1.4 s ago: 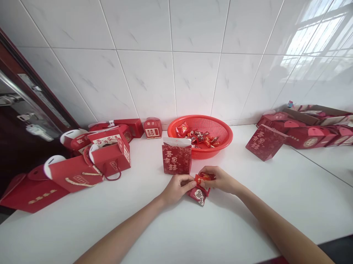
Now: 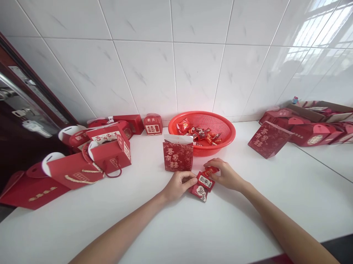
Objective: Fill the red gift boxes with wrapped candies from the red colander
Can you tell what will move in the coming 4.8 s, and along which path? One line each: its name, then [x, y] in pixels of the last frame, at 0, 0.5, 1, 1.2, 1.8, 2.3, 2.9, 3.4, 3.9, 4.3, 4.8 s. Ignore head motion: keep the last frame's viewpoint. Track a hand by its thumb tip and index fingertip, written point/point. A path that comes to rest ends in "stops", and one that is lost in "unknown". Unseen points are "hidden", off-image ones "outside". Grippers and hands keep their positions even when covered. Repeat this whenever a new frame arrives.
dark red floral gift pouch: [179, 154] [179, 154] [179, 157] [179, 157] [186, 164] [187, 168] [185, 167] [190, 180] [189, 180] [191, 178] [193, 180]
bunch of red candy packets: [202, 186] [201, 182] [204, 179] [205, 167] [176, 142] [186, 160] [187, 166] [186, 168] [184, 169] [182, 170] [190, 169]
left hand: [200, 179]/[201, 183] [196, 175]/[199, 179] [169, 149]/[173, 143] [165, 143]/[171, 143] [177, 164]/[179, 155] [176, 168]/[181, 155] [176, 171]/[180, 158] [173, 173]/[185, 161] [177, 178]/[188, 168] [178, 177]/[187, 167] [180, 178]/[190, 166]
right hand: [209, 173]/[203, 170] [198, 189]/[198, 180] [199, 181]/[202, 184] [202, 169]/[202, 171] [176, 139]/[176, 143] [192, 157]/[183, 160] [195, 155]/[171, 139] [197, 145]/[171, 140] [197, 164]/[170, 162] [195, 164]/[170, 165] [188, 159]/[178, 166]

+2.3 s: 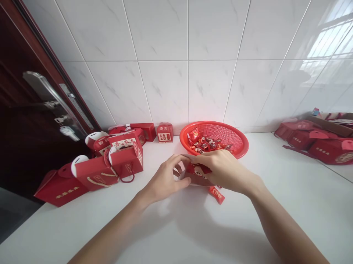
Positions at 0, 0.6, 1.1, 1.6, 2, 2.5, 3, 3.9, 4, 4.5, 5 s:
dark red floral gift pouch: [197, 178] [196, 178] [201, 192] [200, 192] [202, 191] [205, 193] [202, 191] [203, 183] stops
bunch of red candy packets: [198, 170] [201, 178] [200, 179] [199, 181] [197, 182] [203, 181] [198, 184] [196, 188] stops
small dark red wrapped candy: [223, 182] [223, 182] [223, 182] [223, 182] [223, 182] [223, 182] [223, 182] [223, 182] [223, 182] [223, 182] [231, 168]
left hand: [188, 178]/[193, 165] [188, 181]/[192, 168] [185, 183]/[197, 171] [189, 188]/[201, 180] [190, 188]/[199, 178] [192, 189]/[203, 178] [192, 188]/[201, 178] [194, 186]/[197, 176] [193, 185]/[196, 176] [191, 185]/[194, 176] [191, 188]/[196, 178]
right hand: [204, 168]/[195, 170] [209, 168]/[186, 150] [212, 157]/[186, 151] [213, 177]/[186, 173] [211, 177]/[186, 176] [202, 170]/[192, 177] [204, 177]/[205, 185] [223, 160]/[227, 169] [235, 155]/[235, 162] [223, 185]/[223, 186] [233, 173]/[230, 169]

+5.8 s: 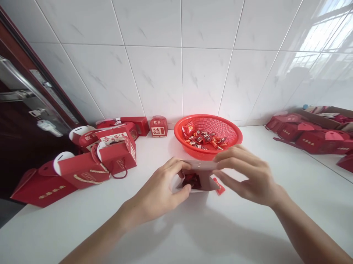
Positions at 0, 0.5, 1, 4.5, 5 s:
small orange-red wrapped candy: [218, 186] [218, 183] [226, 176] hidden hidden
left hand: [189, 184]/[194, 176] [189, 182]/[192, 172] [189, 182]/[193, 172] [190, 186]/[194, 169] [190, 183]/[192, 167]
right hand: [219, 169]/[220, 175] [217, 185]/[219, 185] [227, 179]/[226, 180] unknown

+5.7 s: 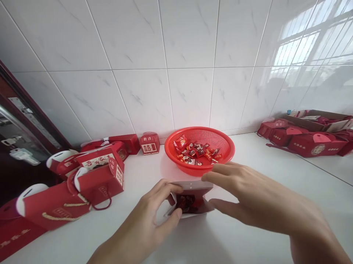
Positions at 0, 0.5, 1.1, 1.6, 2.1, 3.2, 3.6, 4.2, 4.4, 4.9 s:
dark red floral gift pouch: [191, 198] [192, 197] [189, 197] [184, 202] [178, 211] [179, 219] [176, 218] [177, 199] [177, 200] [173, 211]
left hand: [179, 206]/[188, 190] [178, 199]/[185, 195] [174, 199]/[165, 178] [171, 190]/[173, 196] [167, 189]/[168, 199] [163, 188]/[165, 203] [162, 188]/[166, 198] [172, 192]/[174, 188] [172, 192]/[172, 192] [164, 193]/[170, 197]
right hand: [211, 197]/[204, 190] [207, 193]/[205, 184] [206, 186]/[210, 188] [199, 177]/[202, 185] [191, 181]/[179, 176] [187, 188]/[191, 192] [183, 187]/[194, 192] [186, 178]/[196, 185] [186, 178]/[196, 186] [185, 191]/[195, 197]

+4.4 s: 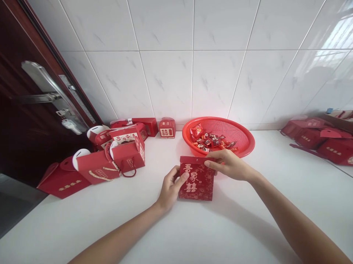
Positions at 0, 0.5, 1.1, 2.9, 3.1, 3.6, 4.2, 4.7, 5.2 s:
dark red floral gift pouch: [196, 179] [193, 186] [193, 187] [301, 148] stops
red gift box with red cord handle: [128, 155] [128, 155] [128, 155] [128, 155] [128, 155] [128, 155] [133, 156] [177, 184] [195, 188]
left hand: [188, 172]/[188, 173] [183, 171]/[186, 177] [183, 173]/[185, 179] [194, 180]/[195, 182] [191, 177]/[194, 178] [163, 157]/[164, 153] [129, 154]/[131, 156] [167, 186]/[175, 193] [185, 212]/[193, 226]
right hand: [204, 162]/[212, 171] [202, 173]/[211, 180] [201, 173]/[214, 180] unknown

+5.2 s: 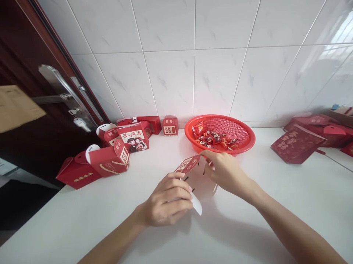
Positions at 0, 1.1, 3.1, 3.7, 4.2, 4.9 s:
red gift box with red cord handle: [196, 180] [190, 183] [202, 182] [212, 171] stops
red candy packet with gold lettering: hidden hidden hidden [220, 137] [217, 135] [203, 148]
left hand: [187, 200]/[193, 212] [175, 183]/[185, 162] [193, 205]/[189, 158] [210, 195]/[194, 161] [209, 195]/[190, 159] [184, 170]/[185, 164]
right hand: [209, 161]/[206, 166] [211, 152]/[205, 148] [222, 145]/[219, 144] [224, 133]/[221, 132] [221, 128]/[219, 127] [209, 140]/[203, 139]

